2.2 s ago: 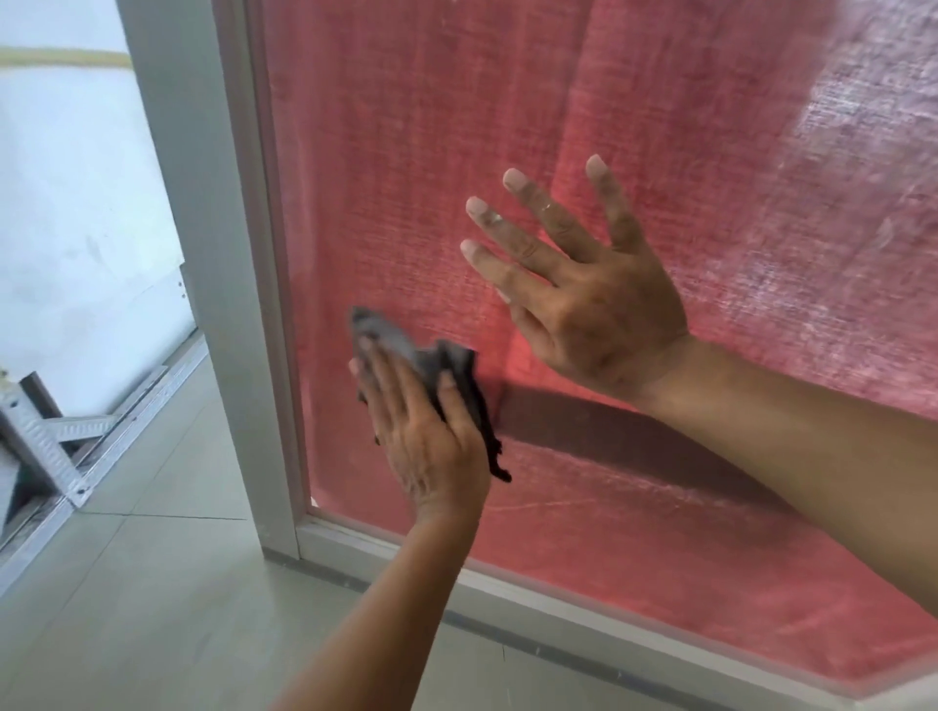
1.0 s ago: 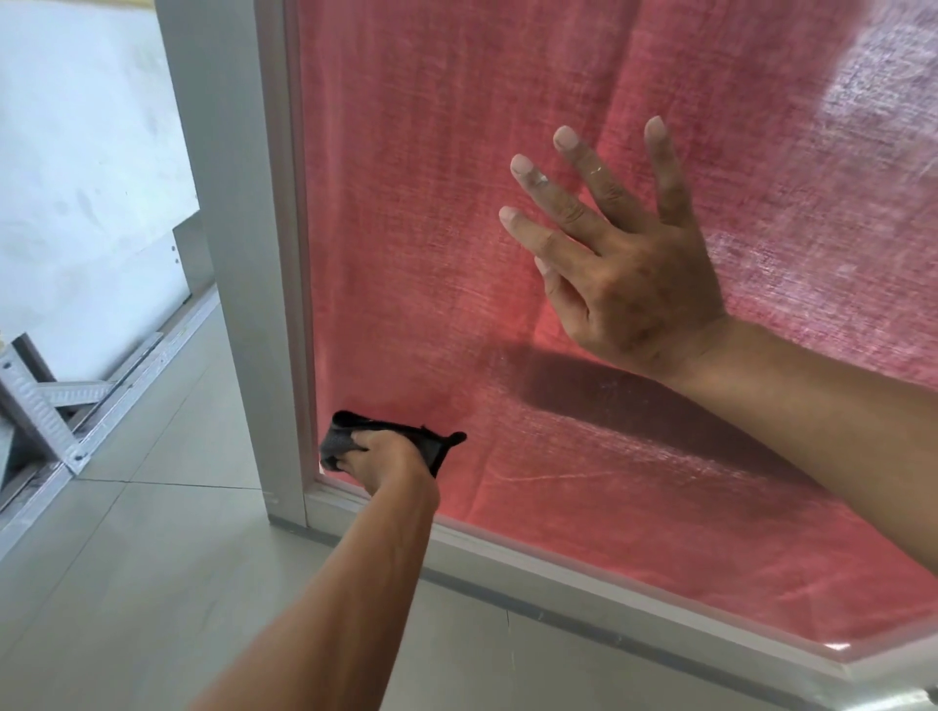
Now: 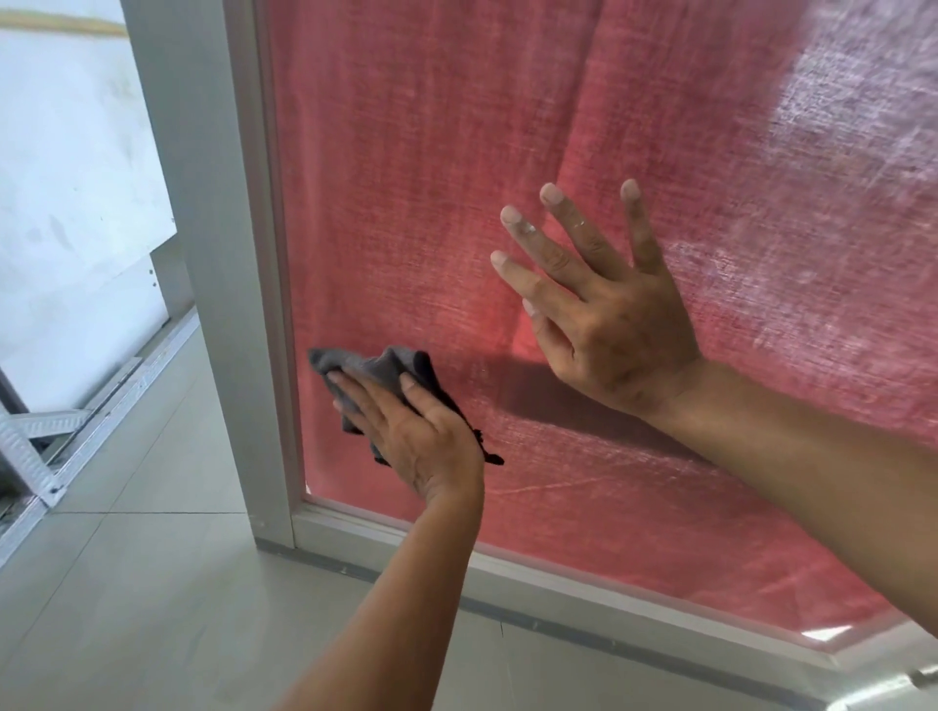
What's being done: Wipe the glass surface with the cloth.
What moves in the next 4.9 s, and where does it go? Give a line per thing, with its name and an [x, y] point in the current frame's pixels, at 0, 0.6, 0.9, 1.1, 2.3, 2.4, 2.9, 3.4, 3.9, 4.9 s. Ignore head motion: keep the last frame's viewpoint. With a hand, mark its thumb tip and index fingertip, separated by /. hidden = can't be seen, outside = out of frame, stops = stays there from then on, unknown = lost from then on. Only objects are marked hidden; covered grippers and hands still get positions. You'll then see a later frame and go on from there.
dark gray cleaning cloth: [387, 396] [380, 443] [414, 431] [402, 476] [602, 256] [617, 250] [614, 257] [605, 58] outside outside
left hand: [405, 378]/[341, 368] [388, 431]/[337, 430] [432, 424]/[373, 412] [394, 465]/[352, 468] [632, 296]/[664, 238] [647, 292]/[674, 216] [571, 268]/[636, 192] [425, 61]/outside outside outside
right hand: [542, 282]/[515, 242] [590, 374]/[577, 328] [586, 372]/[576, 324] [588, 372]/[577, 323] [704, 324]/[694, 279] [705, 315]/[696, 276] [655, 288]/[654, 247] [524, 95]/[616, 7] outside outside

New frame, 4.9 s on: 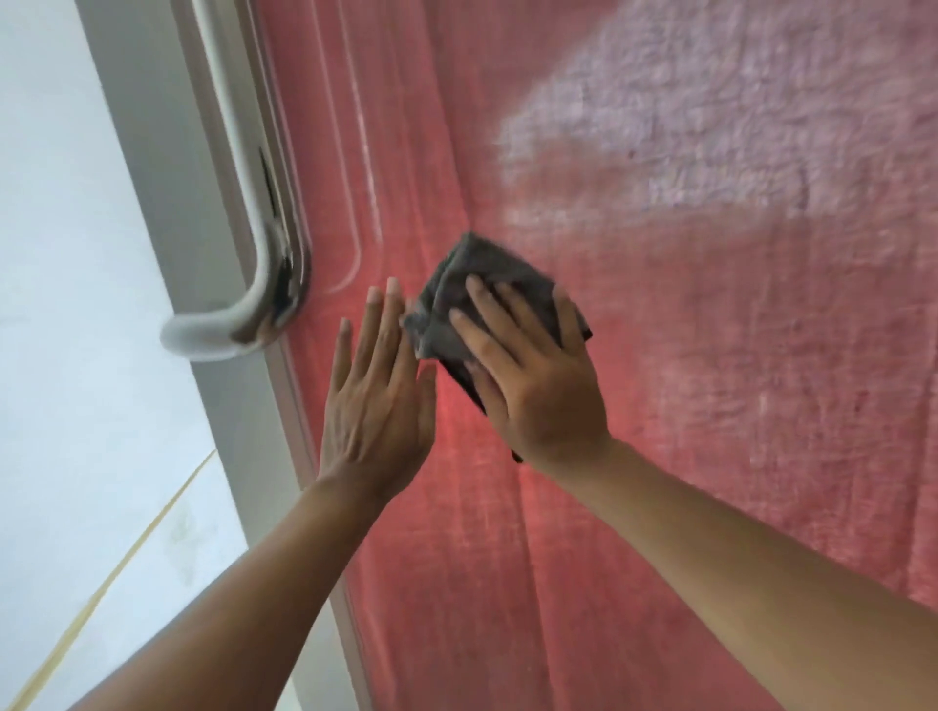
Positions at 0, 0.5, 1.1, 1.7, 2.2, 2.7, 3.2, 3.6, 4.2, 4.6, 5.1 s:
dark gray cleaning cloth: [491, 315] [604, 159] outside outside outside outside outside outside outside outside outside
left hand: [413, 364]/[400, 301] [496, 182]/[479, 109] outside outside outside outside outside outside outside outside outside
right hand: [477, 344]/[466, 302] [588, 188]/[571, 145] outside outside outside outside outside outside outside outside outside

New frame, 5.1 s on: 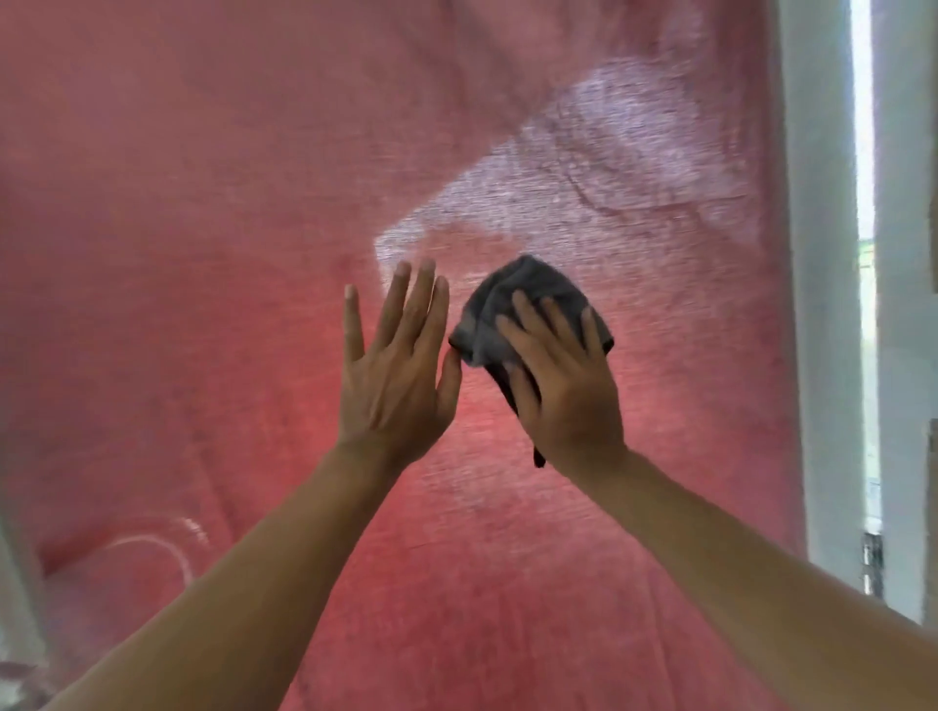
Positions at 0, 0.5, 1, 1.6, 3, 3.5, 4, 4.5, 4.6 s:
dark gray cleaning cloth: [528, 325] [661, 319] [749, 296] [743, 290] [757, 651] outside outside outside outside
left hand: [448, 339]/[431, 274] [580, 310]/[570, 251] [633, 311]/[625, 256] [633, 329]/[627, 272] [732, 591]/[766, 571] [746, 663]/[781, 639] [738, 689]/[777, 666] outside/[758, 690] outside/[759, 696]
right hand: [515, 349]/[509, 313] [651, 335]/[641, 305] [734, 315]/[730, 284] [727, 306]/[722, 277] [733, 649]/[762, 628] outside/[776, 707] outside outside outside

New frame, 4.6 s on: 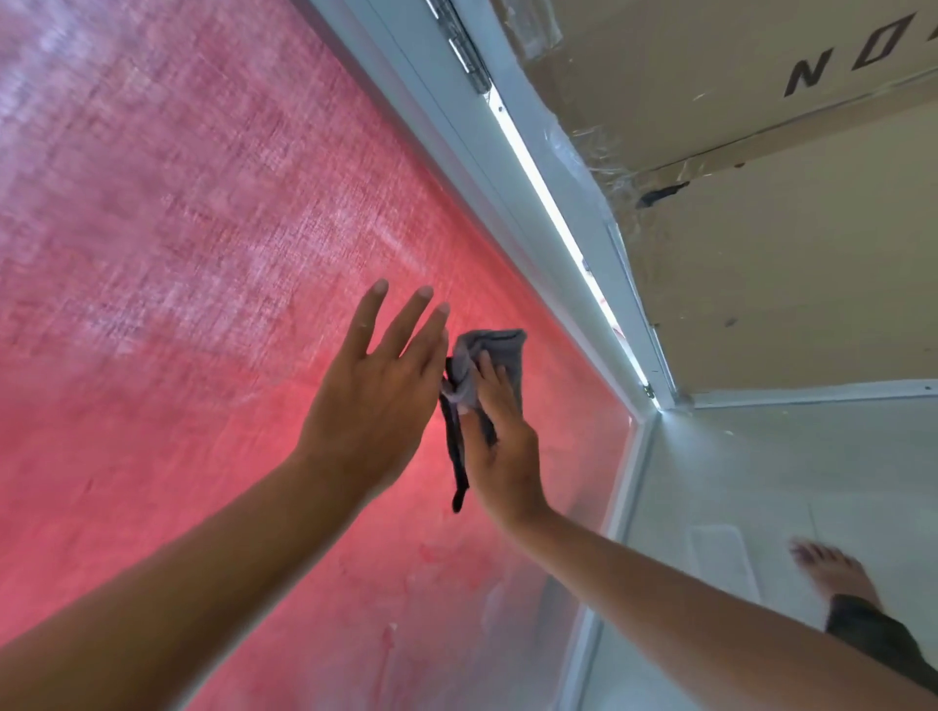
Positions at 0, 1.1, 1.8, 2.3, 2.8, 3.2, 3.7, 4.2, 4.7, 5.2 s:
dark gray cleaning cloth: [485, 384] [491, 454] [424, 579] [430, 618] outside outside [419, 674] [494, 587] [512, 507] [565, 401]
left hand: [427, 372]/[448, 308] [383, 489]/[399, 435] [341, 611]/[370, 538] [300, 672]/[327, 597] [314, 687]/[347, 601] [316, 684]/[346, 601] [351, 659]/[386, 578] [416, 622]/[441, 557] [439, 594]/[450, 531] [486, 499]/[477, 468]
right hand: [463, 406]/[473, 359] [473, 459]/[480, 423] [409, 599]/[418, 563] [416, 628]/[423, 625] outside outside [404, 683]/[408, 665] [488, 593]/[485, 603] [505, 511]/[508, 517] [557, 417]/[559, 398]

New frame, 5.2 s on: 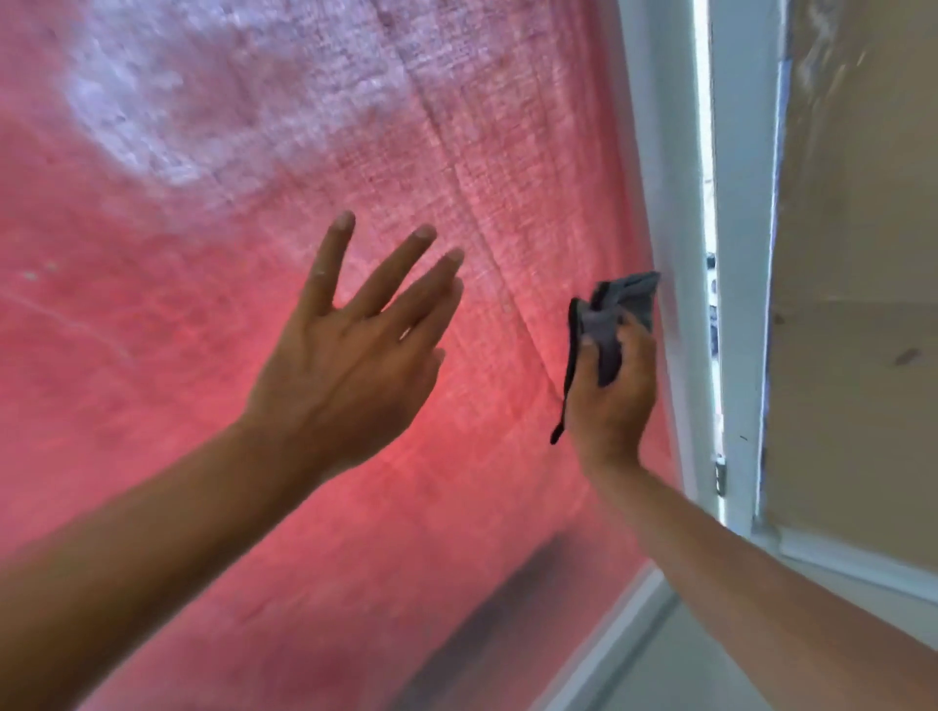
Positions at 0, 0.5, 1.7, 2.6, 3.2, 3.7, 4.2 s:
dark gray cleaning cloth: [610, 328] [577, 355] [524, 373] [330, 639] [209, 692] outside outside
left hand: [430, 330]/[439, 269] [456, 368]/[458, 303] [315, 553]/[308, 486] outside/[172, 679] outside outside outside
right hand: [589, 346]/[601, 323] [543, 383]/[544, 360] [504, 380]/[517, 365] [319, 662]/[302, 651] outside outside outside

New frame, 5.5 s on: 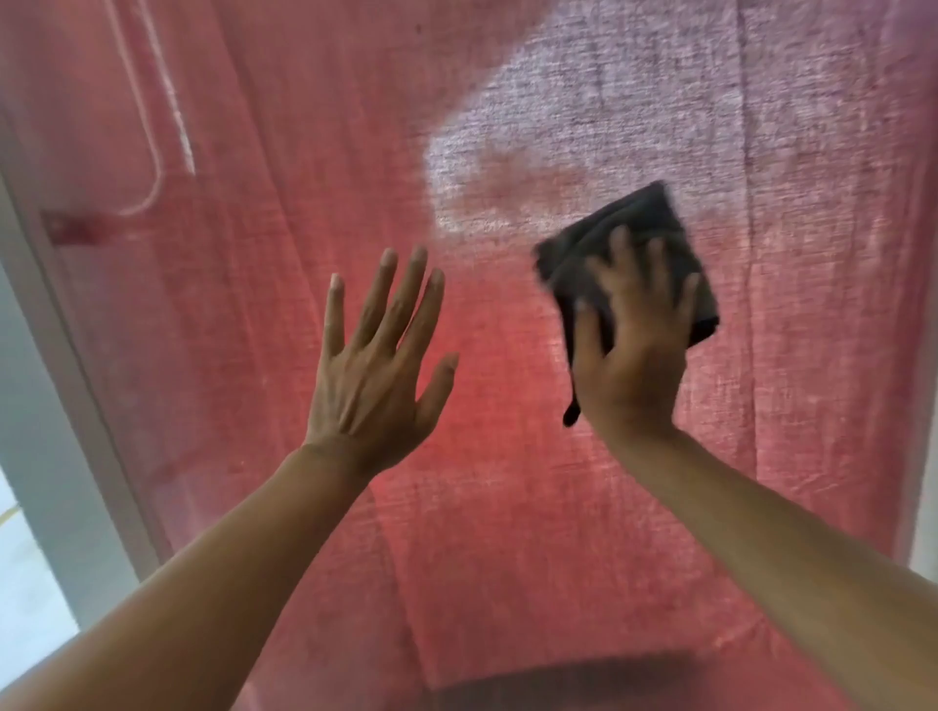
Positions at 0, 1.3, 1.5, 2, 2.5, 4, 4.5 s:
dark gray cleaning cloth: [624, 274] [477, 108] outside outside outside outside outside
left hand: [448, 347]/[427, 267] [337, 116]/[304, 16] [304, 39]/outside outside outside outside outside
right hand: [587, 291]/[592, 259] [450, 131]/[445, 101] [437, 25]/outside outside outside outside outside

